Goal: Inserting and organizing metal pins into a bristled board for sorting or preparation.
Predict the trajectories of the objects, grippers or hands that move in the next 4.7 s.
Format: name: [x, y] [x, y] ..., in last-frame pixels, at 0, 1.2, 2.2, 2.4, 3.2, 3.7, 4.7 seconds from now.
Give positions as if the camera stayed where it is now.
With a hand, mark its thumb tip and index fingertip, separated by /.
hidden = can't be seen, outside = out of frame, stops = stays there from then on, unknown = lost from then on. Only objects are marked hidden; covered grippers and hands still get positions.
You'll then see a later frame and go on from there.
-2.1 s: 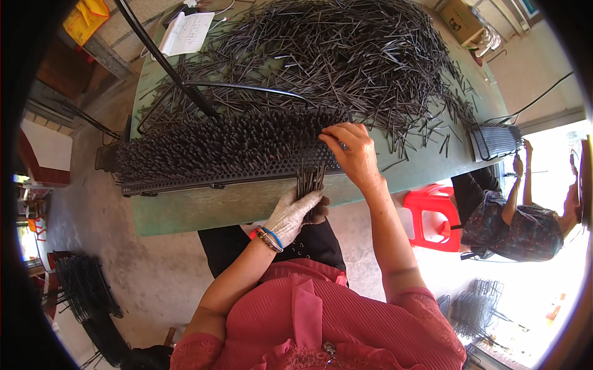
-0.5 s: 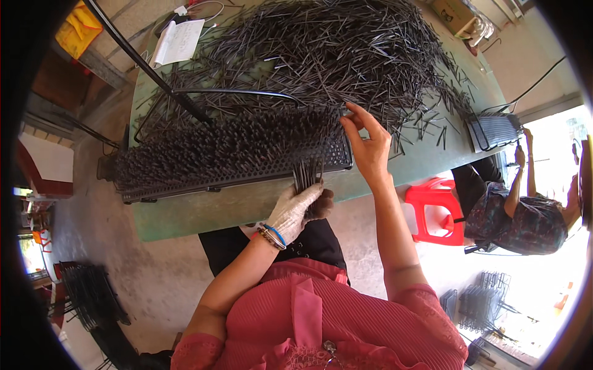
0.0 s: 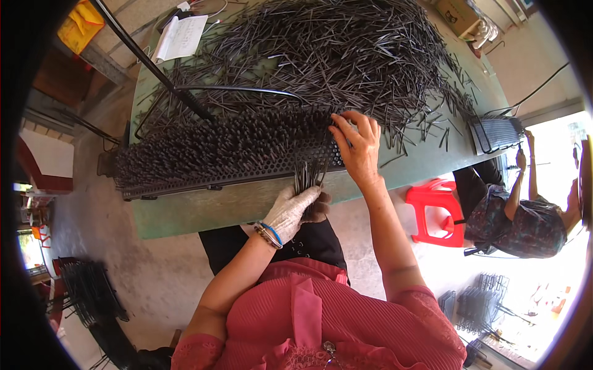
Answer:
bundle of dark metal pins: [309, 179] [305, 182] [313, 186] [313, 186] [311, 191] stops
left hand: [316, 189]/[321, 189] [316, 190]/[320, 185] [316, 190]/[326, 192] [315, 189]/[323, 191] [304, 180]/[317, 191] [302, 177]/[319, 191] [299, 176]/[317, 189]
right hand: [334, 129]/[337, 118] [326, 153]/[331, 144] [358, 113]/[359, 110] [354, 114]/[358, 111] [343, 126]/[346, 116] [344, 125]/[346, 119] [340, 125]/[346, 123]

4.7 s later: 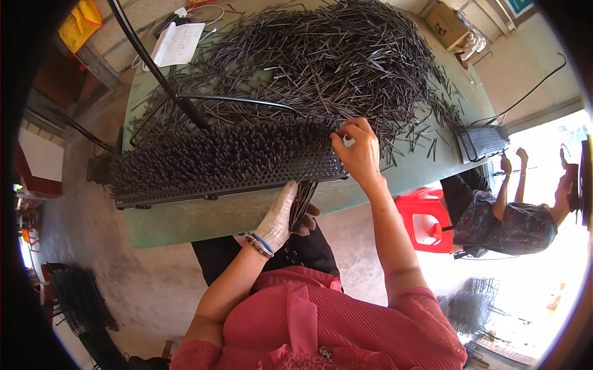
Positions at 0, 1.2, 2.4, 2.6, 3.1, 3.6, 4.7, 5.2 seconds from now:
bundle of dark metal pins: [302, 201] [291, 207] [274, 219] [279, 215] [277, 212] [278, 212] [278, 207] [284, 205]
left hand: [294, 186]/[311, 199] [282, 196]/[298, 203] [288, 227]/[282, 219] [289, 224]/[287, 219] [281, 218]/[288, 214] [283, 221]/[288, 214] [283, 212]/[290, 209] [289, 216]/[295, 209]
right hand: [334, 137]/[340, 135] [322, 199]/[325, 191] [286, 206]/[285, 199] [291, 203]/[288, 198] [326, 168]/[326, 157] [307, 145]/[303, 136] [314, 138]/[313, 126] [316, 135]/[317, 127]

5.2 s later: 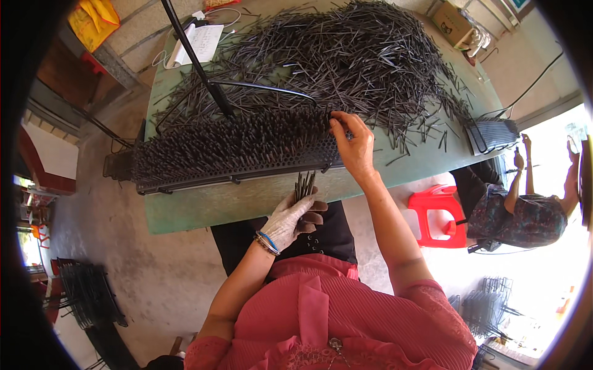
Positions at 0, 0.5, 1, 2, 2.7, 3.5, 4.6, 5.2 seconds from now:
bundle of dark metal pins: [304, 189] [306, 190] [306, 183] [310, 187] [310, 187] [310, 188] [312, 176] [310, 177]
right hand: [334, 121]/[335, 114] [322, 137]/[323, 128] [315, 173]/[316, 174] [343, 124]/[341, 116] [337, 130]/[334, 117] [331, 134]/[327, 123] [355, 122]/[355, 117] [348, 127]/[352, 119]

